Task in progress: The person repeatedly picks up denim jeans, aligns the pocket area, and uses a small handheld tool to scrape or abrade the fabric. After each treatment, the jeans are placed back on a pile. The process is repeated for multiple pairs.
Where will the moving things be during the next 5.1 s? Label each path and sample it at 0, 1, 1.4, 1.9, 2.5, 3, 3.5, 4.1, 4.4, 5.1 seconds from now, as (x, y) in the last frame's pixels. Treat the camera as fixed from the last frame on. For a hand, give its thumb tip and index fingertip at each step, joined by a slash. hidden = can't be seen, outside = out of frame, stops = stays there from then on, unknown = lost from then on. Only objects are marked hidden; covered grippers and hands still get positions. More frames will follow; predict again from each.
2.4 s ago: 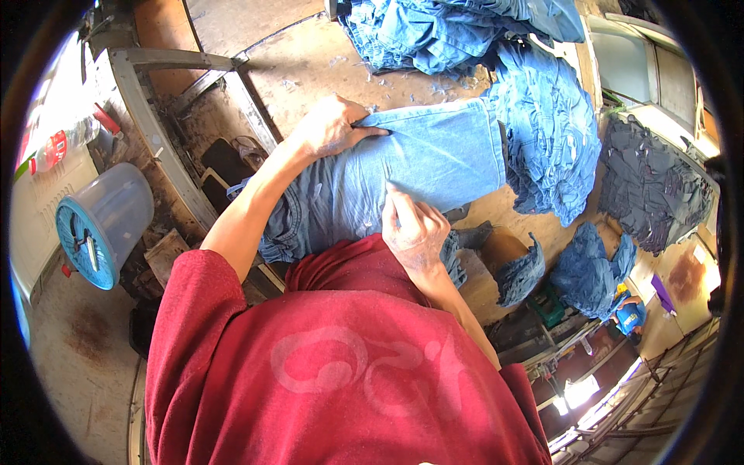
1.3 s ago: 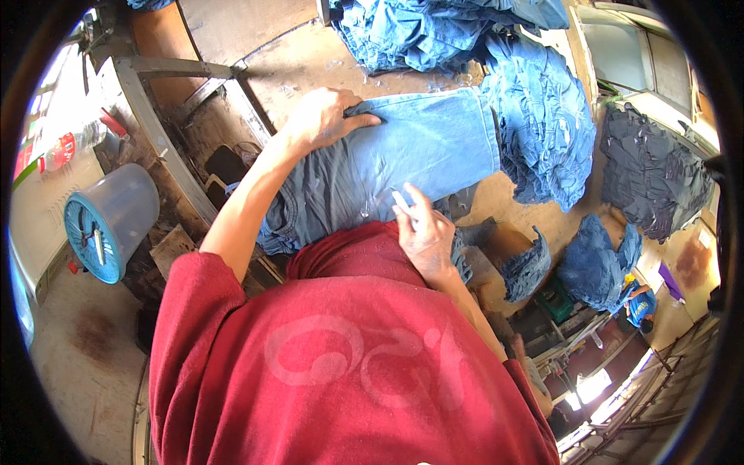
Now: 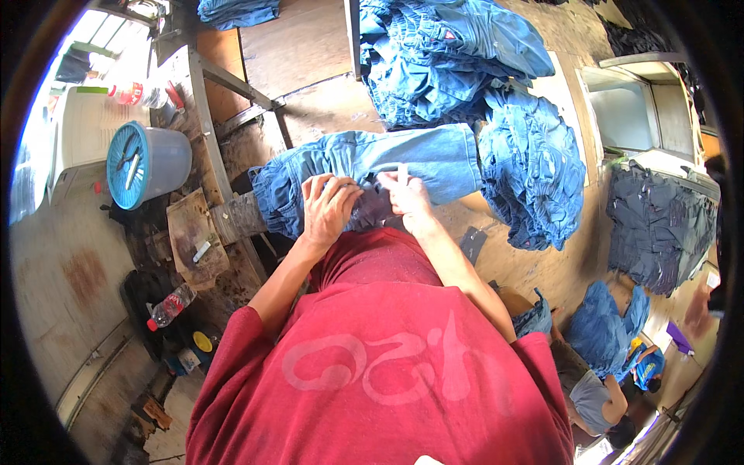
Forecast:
small white scraping tool: (402, 174) (401, 184) (405, 183) (404, 195) (404, 199) (417, 195) (413, 205) (417, 194) stops
left hand: (358, 195)/(356, 189) (383, 192)/(384, 198) (377, 195)/(379, 205) (381, 197)/(383, 202) (381, 196)/(383, 204) (373, 199)/(378, 208) (384, 201)/(386, 208) (381, 207)/(378, 213) stops
right hand: (379, 175)/(382, 180) (391, 183)/(402, 195) (396, 183)/(398, 194) (391, 197)/(397, 200) (393, 198)/(392, 204) (398, 198)/(396, 202) (396, 205)/(397, 211) (406, 193)/(416, 205) stops

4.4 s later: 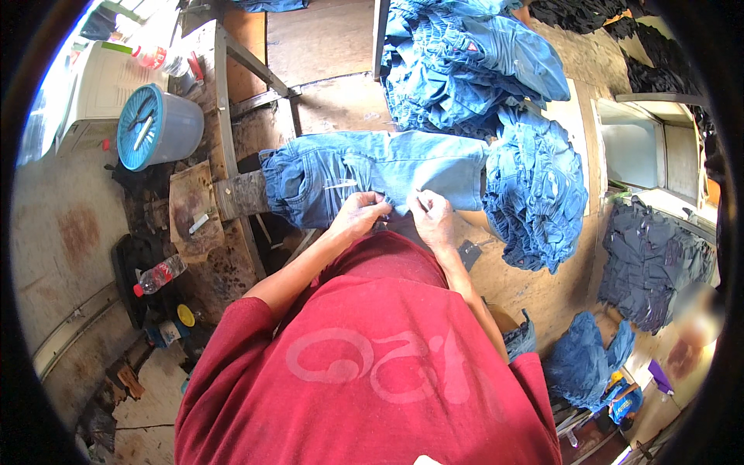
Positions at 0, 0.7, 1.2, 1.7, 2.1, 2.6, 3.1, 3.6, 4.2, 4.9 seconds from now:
small white scraping tool: (420, 199) (422, 199) (426, 204) (399, 204) (380, 217) (402, 202) (419, 190) (398, 201) (401, 200) (442, 184)
left hand: (389, 204)/(387, 209) (384, 205)/(384, 210) (370, 225)/(385, 187) (359, 228)/(387, 185) (366, 220)/(388, 178) (366, 225)/(387, 186) (367, 224)/(388, 186) (367, 224)/(388, 187) (367, 227)/(390, 187) (389, 206)/(385, 213)
right hand: (410, 196)/(420, 211) (411, 196)/(419, 209) (427, 213)/(430, 206) (396, 221)/(397, 213) (394, 222)/(394, 221) (413, 196)/(421, 199) (409, 194)/(418, 197) (407, 196)/(415, 196) (401, 199)/(413, 200) (450, 187)/(451, 185)

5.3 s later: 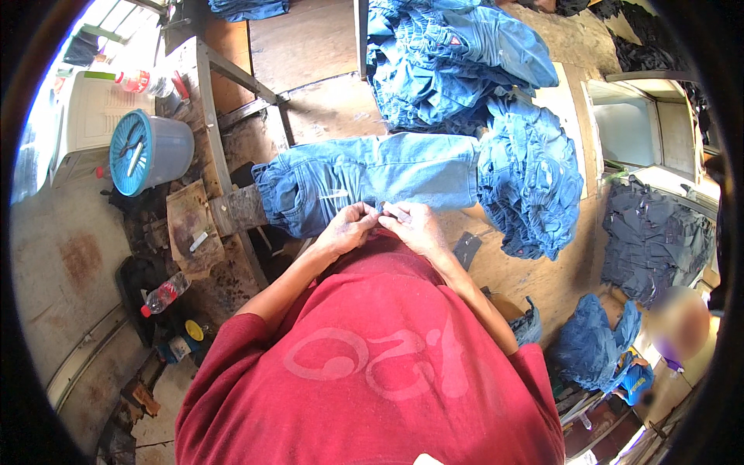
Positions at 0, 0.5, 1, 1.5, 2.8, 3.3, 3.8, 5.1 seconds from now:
light blue denim jeans: (367, 178) (366, 179) (366, 180) (366, 176) (380, 175) (394, 171) (399, 168) (417, 143)
small white scraping tool: (395, 212) (405, 211) (411, 209) (407, 208) (488, 194) (514, 146) (524, 149) (413, 200)
left hand: (379, 211)/(376, 220) (380, 209)/(378, 216) (375, 208)/(377, 220) (380, 205)/(379, 213) (312, 163)/(297, 149) (351, 227)/(350, 219) (350, 164)/(352, 149) (335, 116)/(361, 109)
right hand: (384, 218)/(390, 218) (387, 217)/(387, 218) (392, 214)/(390, 216) (390, 214)/(390, 215) (470, 180)/(475, 180) (505, 152)/(512, 154) (519, 152)/(524, 156) (415, 211)/(421, 204)

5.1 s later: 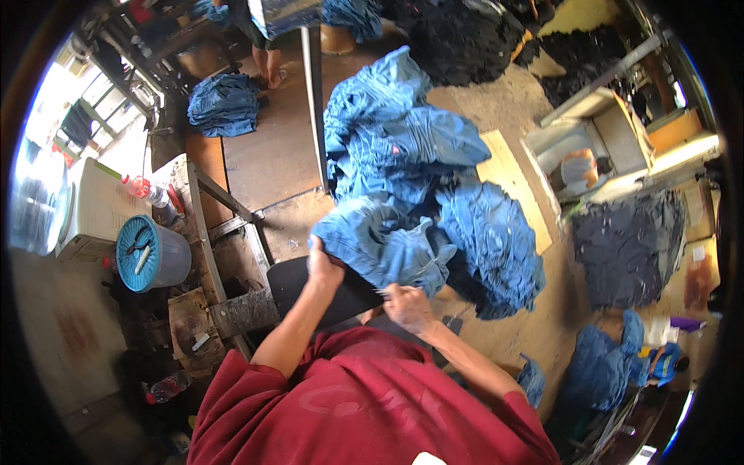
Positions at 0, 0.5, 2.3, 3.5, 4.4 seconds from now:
light blue denim jeans: (378, 244) (350, 283) stops
small white scraping tool: (382, 292) hidden (374, 267) (359, 262) (362, 271)
left hand: (309, 232)/(329, 223) (335, 322)/(336, 307) (378, 227)/(362, 238) stops
right hand: (386, 301)/(389, 293) (383, 269)/(395, 260) (385, 275)/(388, 270) (361, 271)/(361, 262) (366, 280)/(362, 271)

